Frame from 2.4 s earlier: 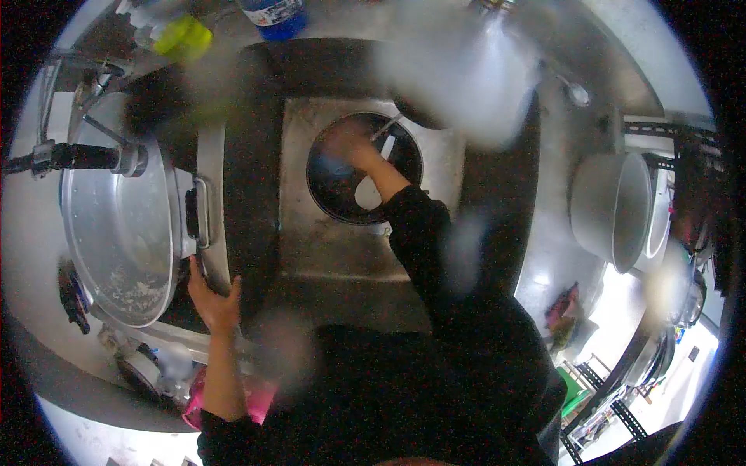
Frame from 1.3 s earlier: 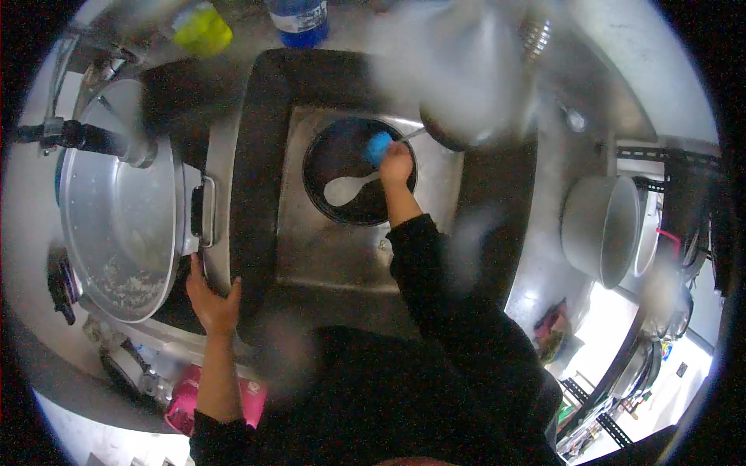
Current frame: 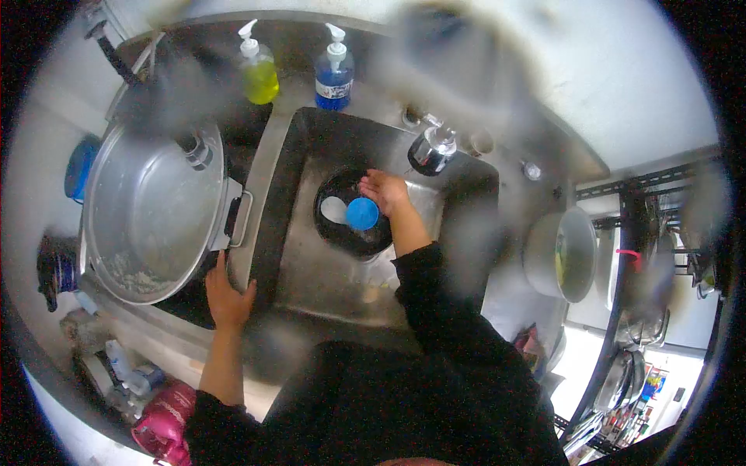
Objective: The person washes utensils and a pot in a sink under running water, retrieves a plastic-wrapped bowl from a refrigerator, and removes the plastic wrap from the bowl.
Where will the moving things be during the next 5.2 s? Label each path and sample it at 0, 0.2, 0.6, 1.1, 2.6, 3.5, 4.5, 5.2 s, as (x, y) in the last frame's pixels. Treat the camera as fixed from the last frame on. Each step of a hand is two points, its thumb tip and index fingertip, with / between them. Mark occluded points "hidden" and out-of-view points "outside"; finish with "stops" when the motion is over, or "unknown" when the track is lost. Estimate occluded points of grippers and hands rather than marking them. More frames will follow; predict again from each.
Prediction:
left hand: (251, 283)/(220, 253) (250, 283)/(220, 252) (249, 285)/(218, 255) (248, 287)/(217, 256) (245, 286)/(214, 255) (246, 285)/(217, 254) (252, 294)/(219, 264) (392, 441)/(404, 437)
right hand: (373, 170)/(367, 173) (370, 169)/(369, 176) (445, 143)/(438, 142) (457, 140)/(445, 135) (448, 86)/(443, 77) (440, 129)/(439, 121) (483, 344)/(486, 345) outside

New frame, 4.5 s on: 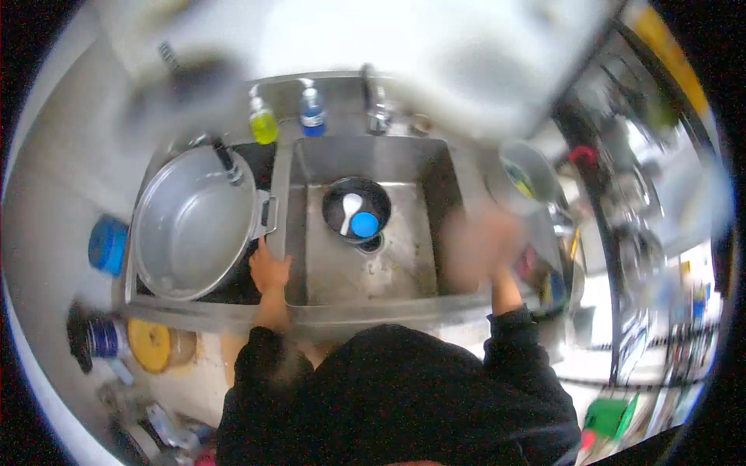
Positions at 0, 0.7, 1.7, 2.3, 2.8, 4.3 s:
left hand: (288, 259)/(261, 238) (434, 361)/(440, 342) (541, 417)/(539, 409) (598, 386)/(596, 379) (631, 354)/(625, 349) (664, 309)/(662, 307)
right hand: (468, 236)/(473, 241) (474, 450)/(477, 451) unknown

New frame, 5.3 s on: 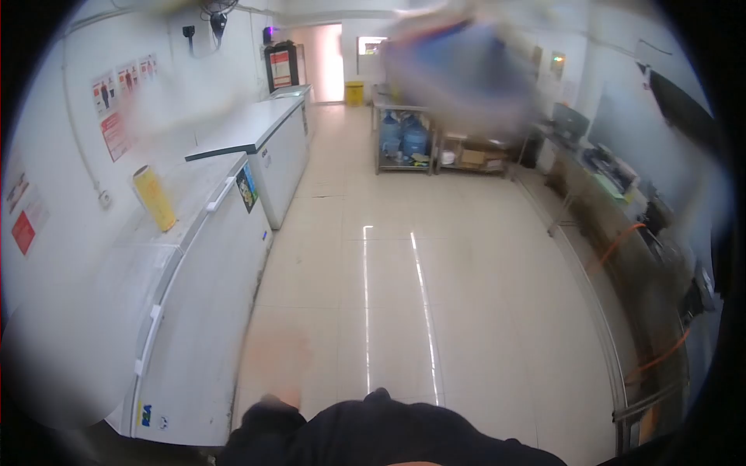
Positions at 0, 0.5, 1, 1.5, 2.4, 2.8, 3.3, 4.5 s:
black-framed glass refrigerator door: (296, 65) (296, 65) (296, 65) (296, 65) (296, 65) (296, 65) (303, 71) (320, 70)
left hand: (314, 360)/(309, 349) (293, 293)/(288, 296) (334, 166)/(329, 169) (329, 127)/(325, 130) (324, 106)/(321, 109) (327, 82)/(325, 83) (309, 65)/(305, 65) (320, 70)/(320, 70)
right hand: (491, 428)/(491, 431) (416, 221)/(417, 221) (410, 188)/(413, 191) (364, 122)/(367, 125) (341, 98)/(343, 101) (359, 102)/(360, 104) (345, 85)/(345, 86) (324, 65)/(322, 67)

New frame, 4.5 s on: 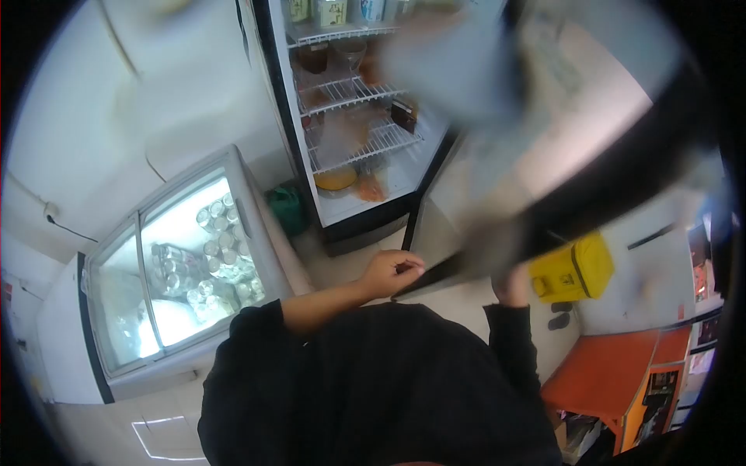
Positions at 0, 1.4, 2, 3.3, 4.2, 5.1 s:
black-framed glass refrigerator door: (530, 163) (515, 195) (515, 195) (515, 195) hidden hidden
metal bowl of yellow mixture: (335, 176) (336, 180) (362, 203) (150, 429) hidden hidden
clear plastic wrap with white label: (335, 174) (337, 179) (362, 200) (148, 426) hidden hidden
left hand: (418, 271)/(418, 264) (336, 189)/(337, 188) (355, 227)/(356, 225) outside/(155, 456) unknown
right hand: (518, 242)/(503, 227) (550, 258)/(548, 257) (552, 264)/(549, 261) (148, 415)/(152, 407) unknown

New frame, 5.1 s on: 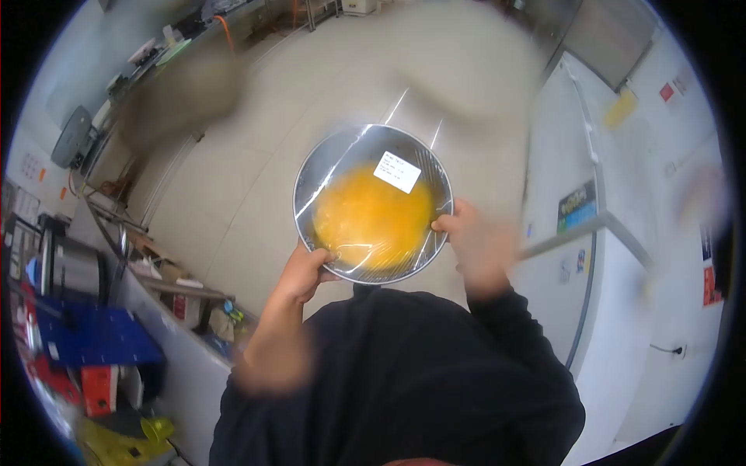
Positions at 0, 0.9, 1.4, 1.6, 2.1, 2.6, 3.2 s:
metal bowl of yellow mixture: (373, 204) (370, 9) outside outside outside outside outside
clear plastic wrap with white label: (375, 200) (371, 8) outside outside outside outside outside
left hand: (332, 253)/(333, 232) (345, 16)/(343, 18) outside outside outside outside outside
right hand: (441, 224)/(436, 216) (394, 16)/(393, 15) outside outside outside outside outside

